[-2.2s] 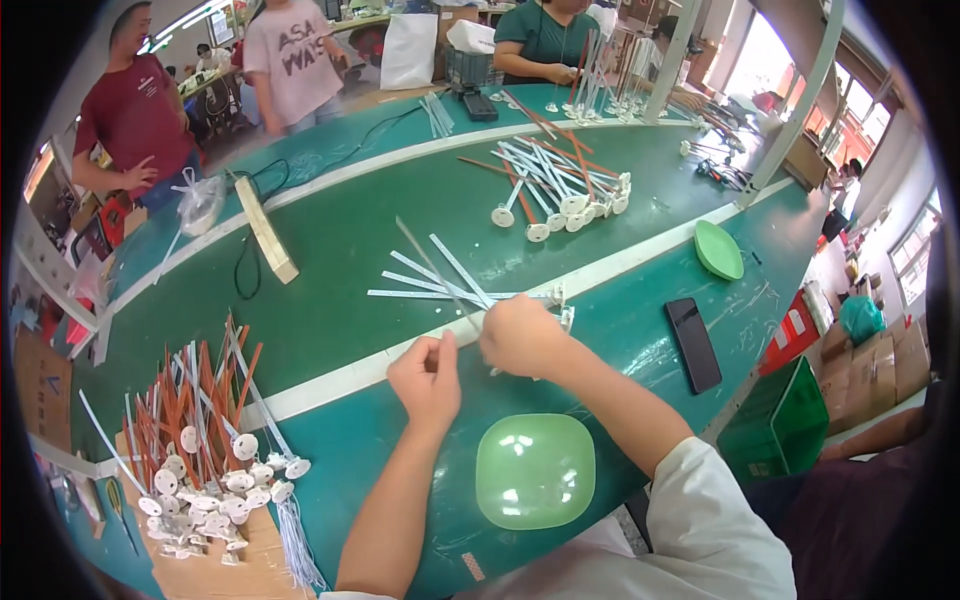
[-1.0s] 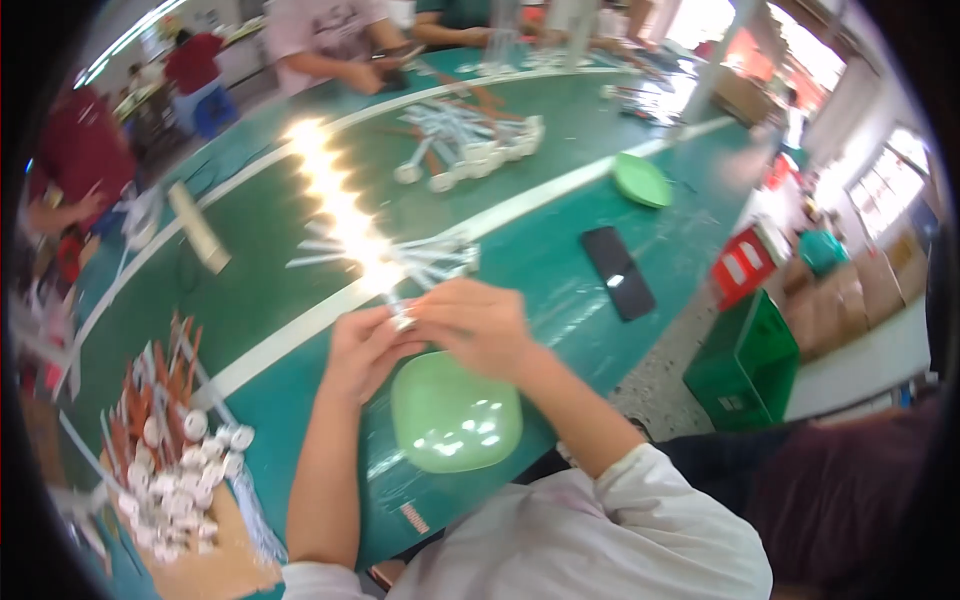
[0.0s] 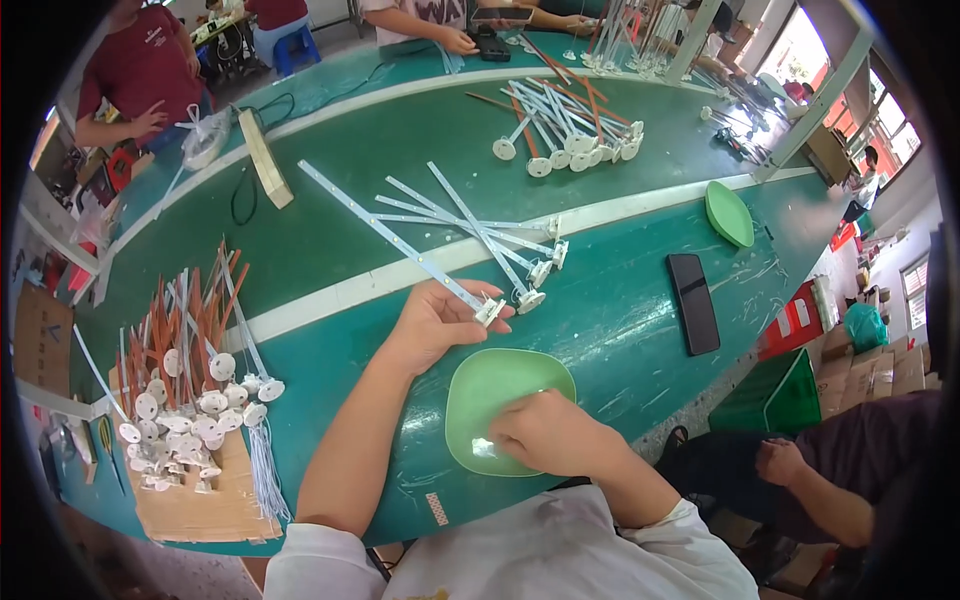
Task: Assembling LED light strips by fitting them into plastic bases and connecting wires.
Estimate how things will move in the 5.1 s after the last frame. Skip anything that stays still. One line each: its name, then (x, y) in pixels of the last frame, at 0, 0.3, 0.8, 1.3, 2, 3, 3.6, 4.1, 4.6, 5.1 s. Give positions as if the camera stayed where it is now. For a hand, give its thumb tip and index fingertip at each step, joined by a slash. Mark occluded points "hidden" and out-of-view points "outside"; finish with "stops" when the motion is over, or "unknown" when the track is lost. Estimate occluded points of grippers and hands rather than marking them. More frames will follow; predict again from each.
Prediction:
LED strip with round white base: (401, 244) (388, 247) (420, 298) (421, 305) (426, 299) (429, 298) (445, 317) (358, 267) (510, 278) (491, 276)
left hand: (480, 337)/(497, 290) (486, 320)/(492, 277) (482, 335)/(506, 284) (491, 353)/(507, 295) (492, 372)/(513, 301) (537, 399)/(543, 337) (551, 395)/(555, 345) (524, 379)/(536, 331) (533, 483)/(543, 341) (521, 485)/(535, 349)
right hand: (508, 443)/(501, 439) (513, 431)/(508, 422) (518, 392)/(519, 378) (516, 416)/(520, 404) (529, 410)/(535, 405) (575, 392)/(582, 386) (585, 391)/(589, 385) (586, 371)/(592, 358) (548, 408)/(531, 406) (556, 434)/(561, 417)

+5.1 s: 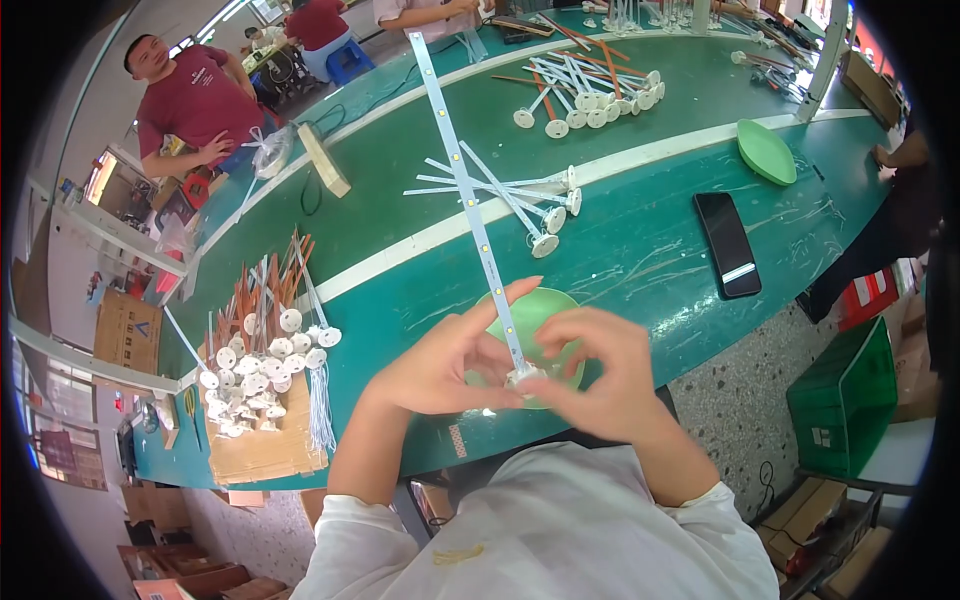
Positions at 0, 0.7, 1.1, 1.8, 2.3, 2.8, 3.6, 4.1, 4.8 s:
LED strip with round white base: (506, 196) (506, 196) (503, 186) (474, 289) (491, 351) (467, 333) (408, 324) (372, 342) (349, 346)
left hand: (515, 409)/(528, 278) (241, 359)/(228, 344) (352, 391)/(336, 379) (527, 404)/(552, 378) (525, 423)/(545, 404) (484, 422)/(499, 402) (450, 412)/(461, 376) (470, 421)/(471, 390) (461, 414)/(451, 374)
right hand: (544, 356)/(548, 339) (623, 299)/(624, 293) (533, 220)/(546, 210) (513, 364)/(522, 375) (554, 429)/(546, 425) (535, 427)/(538, 424) (505, 420)/(493, 400) (547, 371)/(539, 366) (536, 351)/(525, 345)

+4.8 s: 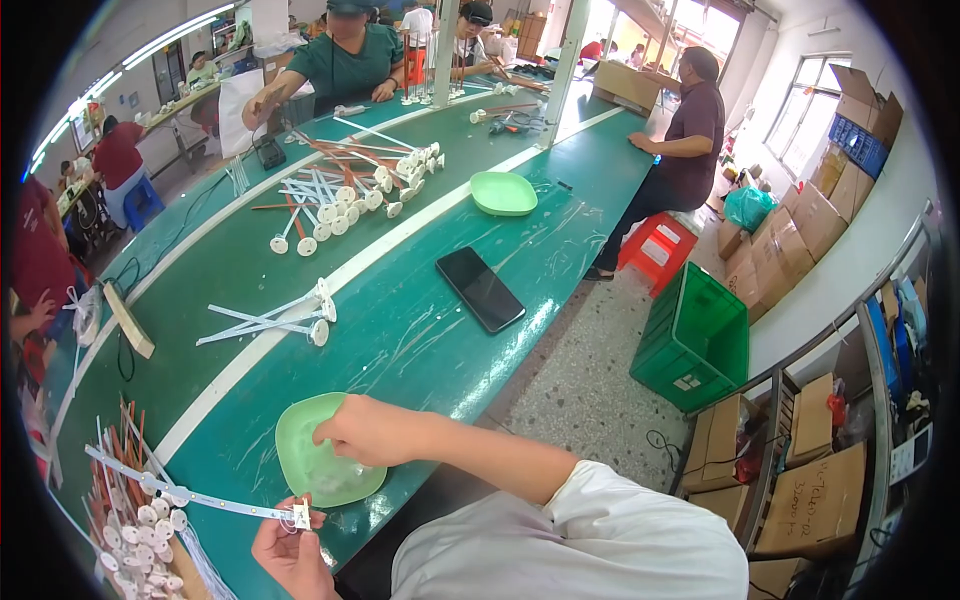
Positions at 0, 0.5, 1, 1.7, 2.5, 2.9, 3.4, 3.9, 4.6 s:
LED strip with round white base: (192, 496) (193, 504) (213, 502) (223, 506) (209, 472) (211, 473) (190, 473) (231, 459) (227, 503)
left hand: (306, 528)/(283, 497) (313, 529)/(289, 498) (299, 526)/(275, 482) (282, 530)/(271, 483) (320, 500)/(299, 465) (315, 484)/(296, 451) (312, 471)/(288, 443) (313, 486)/(300, 452) (312, 501)/(292, 467)
right hand: (342, 452)/(332, 451) (343, 458)/(338, 454) (340, 490)/(333, 483) (335, 497)/(332, 495) (343, 497)/(323, 490) (331, 479)/(325, 474) (326, 465)/(322, 460) (330, 477)/(322, 473) (334, 484)/(320, 479)

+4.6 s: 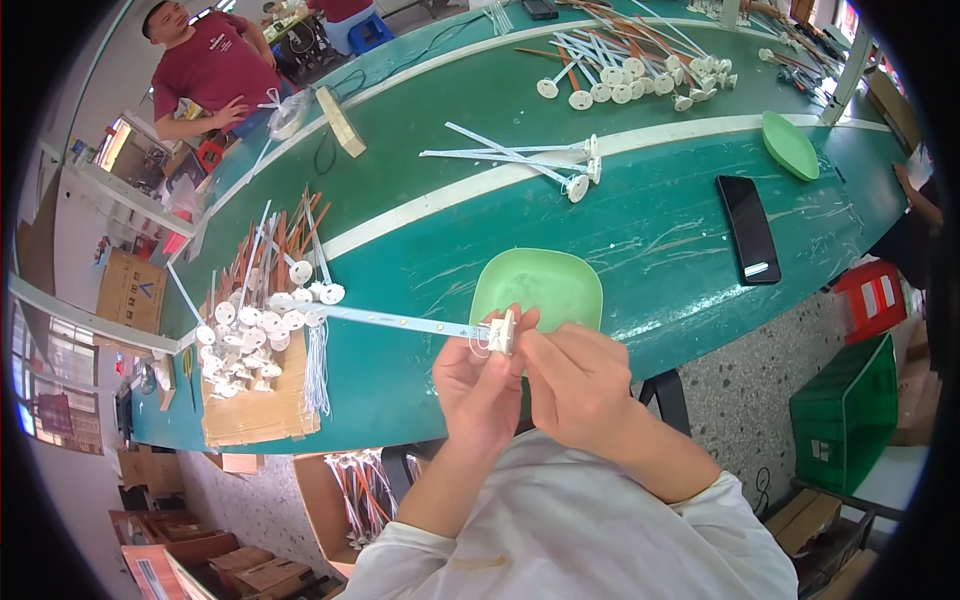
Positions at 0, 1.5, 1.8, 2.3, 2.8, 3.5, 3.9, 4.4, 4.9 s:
LED strip with copper back and white base: (514, 156) (514, 156) (514, 156) (518, 149) (503, 159) (478, 241) (471, 244) (492, 251) (466, 229)
LED strip with round white base: (510, 159) (510, 159) (510, 159) (510, 159) (604, 120) (684, 254) stops
left hand: (497, 358)/(495, 312) (283, 284)/(260, 287) (477, 187)/(467, 176) (551, 196)/(540, 193) (413, 221)/(434, 205) (420, 309)/(445, 276) (466, 316)/(485, 278) (488, 329)/(508, 300) (526, 369)/(524, 310)
right hand: (533, 351)/(524, 341) (578, 316)/(574, 310) (566, 336)/(561, 332) (575, 354)/(575, 350) (543, 368)/(541, 366) (682, 250)/(681, 244) (685, 255)/(686, 250) (624, 323)/(620, 313) (563, 366)/(554, 350)

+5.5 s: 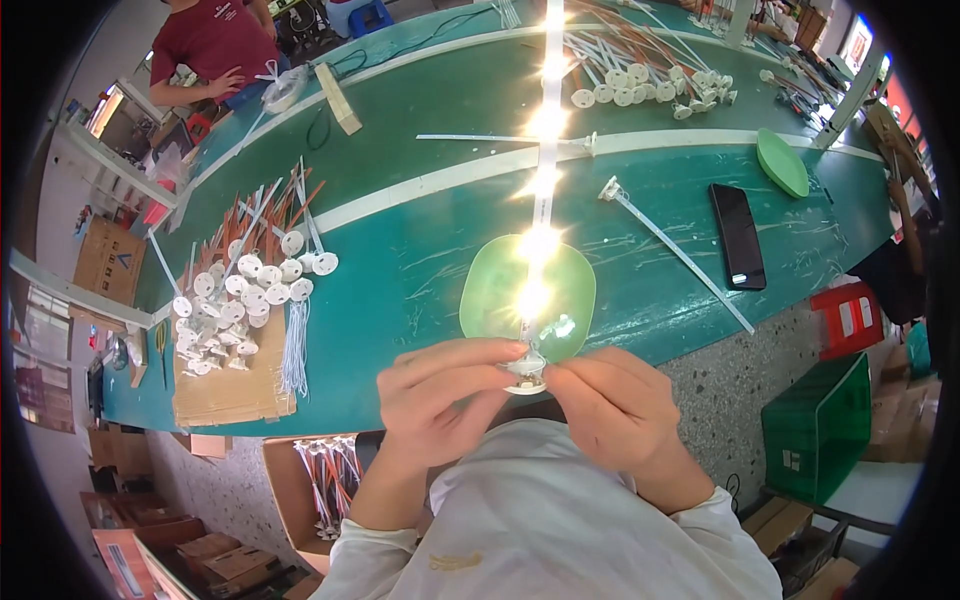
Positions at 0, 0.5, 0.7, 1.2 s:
LED strip with copper back and white base: (545, 187) (509, 198) (506, 208) (490, 193)
left hand: (509, 383)/(508, 372) (509, 378)/(507, 373) (511, 372)/(506, 357) (502, 367)/(492, 340)

